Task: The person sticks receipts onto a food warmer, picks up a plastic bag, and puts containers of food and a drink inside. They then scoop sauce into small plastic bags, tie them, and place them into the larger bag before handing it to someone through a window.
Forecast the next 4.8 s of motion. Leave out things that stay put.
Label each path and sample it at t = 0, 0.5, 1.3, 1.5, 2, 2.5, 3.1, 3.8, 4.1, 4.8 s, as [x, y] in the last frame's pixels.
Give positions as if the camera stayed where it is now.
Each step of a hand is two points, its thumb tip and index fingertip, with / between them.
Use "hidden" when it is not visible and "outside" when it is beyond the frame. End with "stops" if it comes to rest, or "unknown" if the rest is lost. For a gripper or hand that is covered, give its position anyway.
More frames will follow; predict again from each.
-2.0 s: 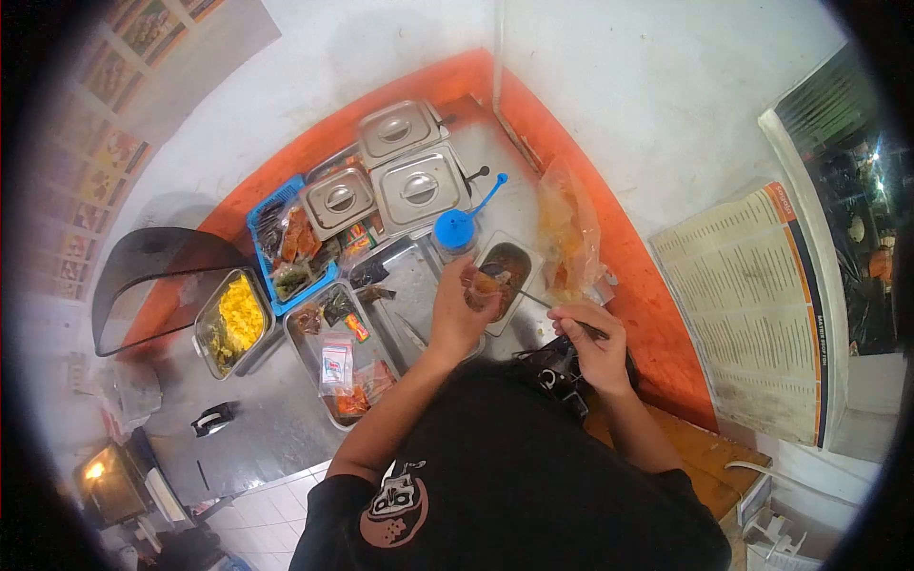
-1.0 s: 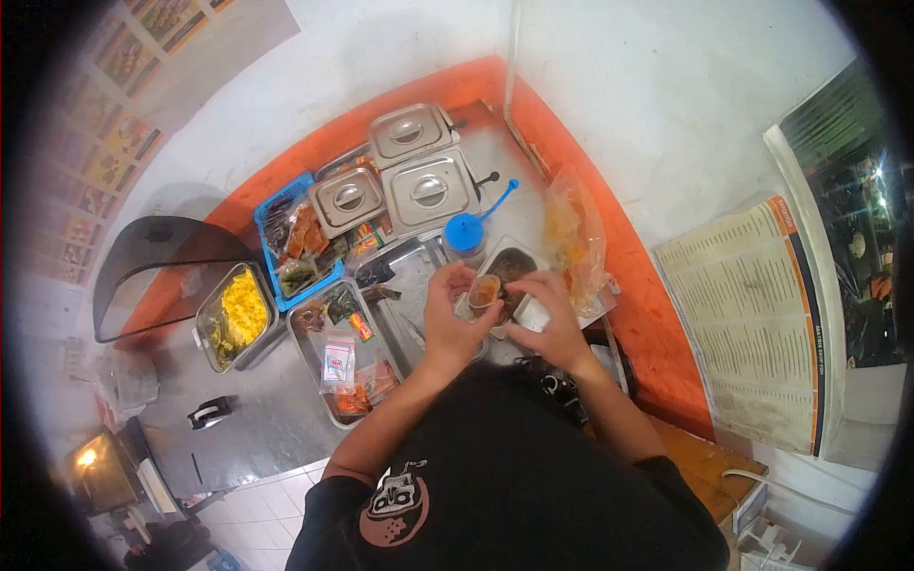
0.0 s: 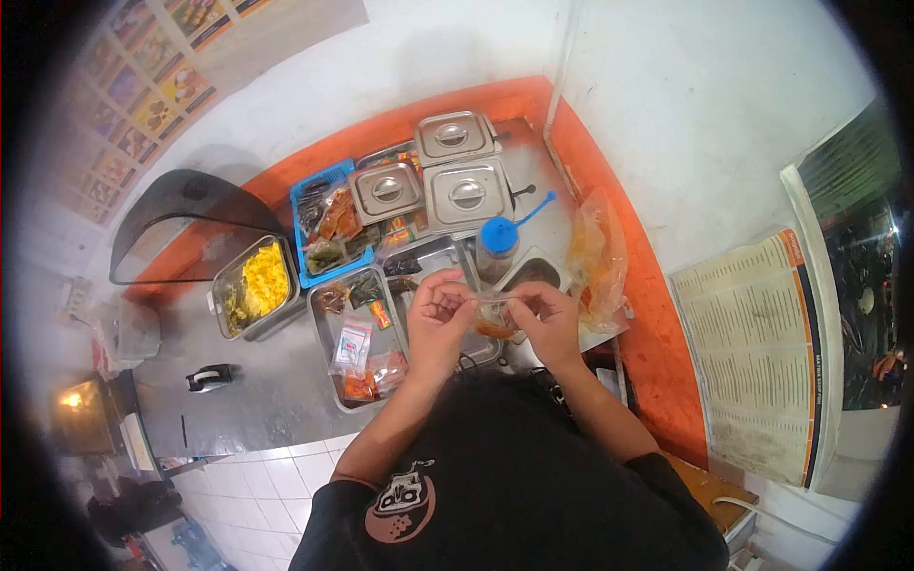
black long-handled spoon: hidden hidden hidden hidden hidden hidden hidden [521, 311] [521, 311] [541, 311]
small clear sauce bag: [493, 318] [467, 341] [395, 370] [395, 370] [395, 370] [395, 370] [395, 370] [395, 370] hidden hidden
small clear sauce bag: hidden hidden hidden hidden [435, 338] [464, 346] [461, 333] [481, 347] [433, 338] [434, 329]
left hand: [475, 303]/[455, 269] [449, 334]/[433, 300] [373, 361]/[373, 355] [377, 362]/[371, 362] [454, 343]/[439, 339] [466, 366]/[468, 350] [455, 348]/[446, 345] [488, 368]/[494, 324] [461, 353]/[439, 300] [452, 342]/[431, 296]
right hand: [513, 301]/[511, 297] [468, 332]/[467, 326] [430, 349]/[425, 330] [425, 363]/[425, 354] [453, 345]/[451, 332] [470, 355]/[472, 353] [469, 343]/[479, 326] [488, 343]/[499, 337] [524, 364]/[516, 343] [542, 329]/[540, 323]

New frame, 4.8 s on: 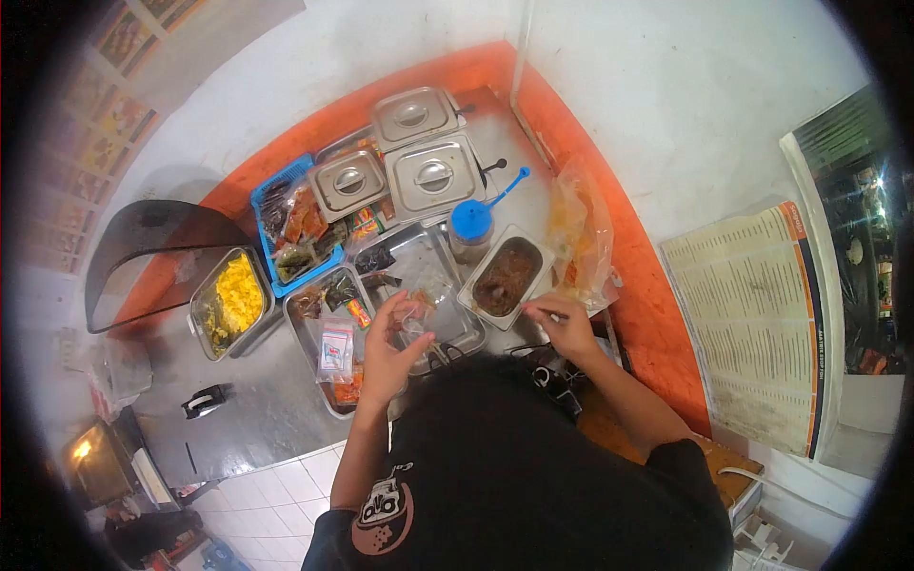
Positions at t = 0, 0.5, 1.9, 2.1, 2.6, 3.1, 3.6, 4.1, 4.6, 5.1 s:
black long-handled spoon: [523, 304] [522, 302] [532, 304] [530, 303] [531, 301] [519, 320] [526, 322] [533, 298] [531, 295] [522, 268]
left hand: [433, 338]/[406, 293] [443, 342]/[419, 293] [447, 341]/[427, 296] [448, 341]/[428, 296] [445, 341]/[423, 297] [443, 340]/[424, 298] [443, 339]/[423, 298] [443, 338]/[423, 298] [443, 333]/[423, 293] [439, 330]/[418, 290]
right hand: [527, 313]/[524, 306] [520, 300]/[513, 298] [532, 320]/[529, 313] [536, 329]/[530, 320] [540, 327]/[533, 318] [535, 338]/[529, 333] [543, 338]/[537, 334] [538, 312]/[535, 310] [540, 313]/[538, 311] [534, 288]/[531, 286]

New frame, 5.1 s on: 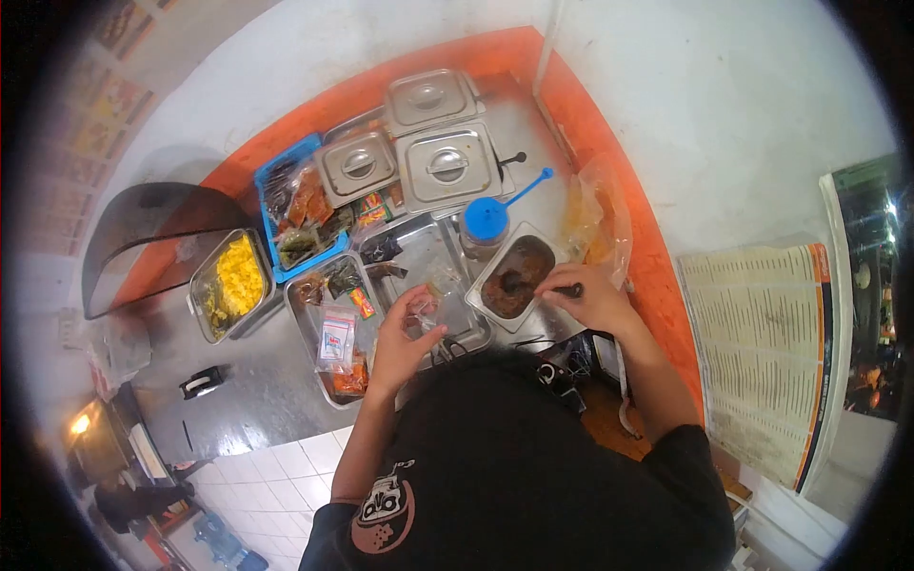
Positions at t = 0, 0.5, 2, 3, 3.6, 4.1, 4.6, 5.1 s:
black long-handled spoon: [540, 287] [536, 295] [592, 289] [572, 311] [593, 293] hidden hidden hidden
small clear sauce bag: [421, 321] [426, 320] [517, 281] [510, 286] [504, 279] [506, 287] [509, 297] [491, 310]
left hand: [444, 331]/[424, 288] [447, 333]/[428, 290] [524, 306]/[510, 248] [527, 300]/[503, 244] [519, 296]/[493, 241] [523, 305]/[486, 247] [492, 305]/[470, 259] [442, 330]/[421, 285]
right hand: [547, 296]/[543, 293] [536, 301]/[531, 296] [631, 289]/[617, 290] [586, 334]/[582, 325] [617, 307]/[606, 304] [524, 329]/[532, 302] [536, 294]/[538, 286] [487, 313]/[486, 309]

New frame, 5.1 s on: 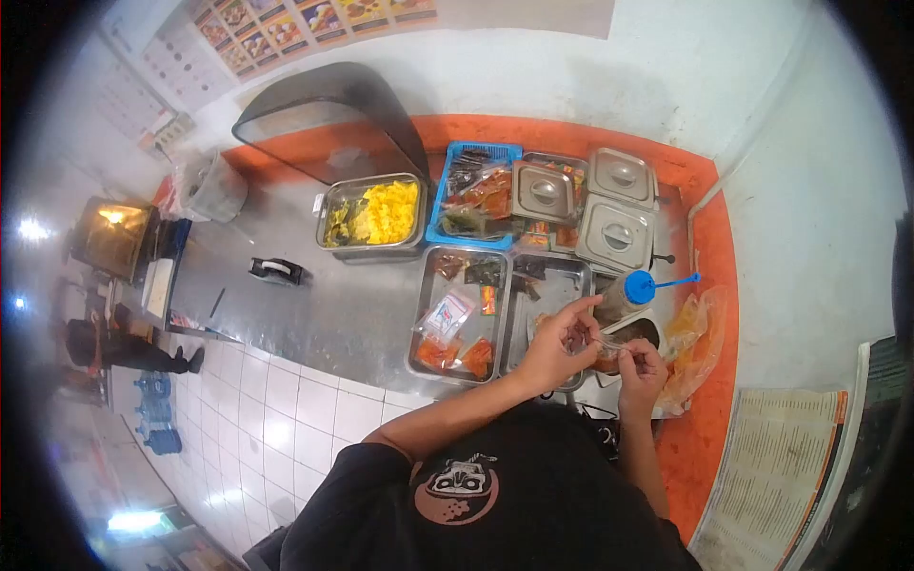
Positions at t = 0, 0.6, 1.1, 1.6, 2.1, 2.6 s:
small clear sauce bag: [608, 357] [548, 366] [470, 353] [547, 334] stops
black-handled scissors: hidden [522, 362] [522, 362] [529, 354] [546, 360] [632, 415]
left hand: [596, 345]/[602, 304] [536, 360]/[540, 325] [479, 364]/[476, 339] [518, 336]/[504, 307] [473, 342]/[466, 322] [501, 344]/[501, 327]
right hand: [621, 352]/[623, 348] [550, 361]/[553, 356] [530, 400]/[529, 377] [534, 399]/[542, 381] [535, 405]/[556, 370] [608, 450]/[627, 425]

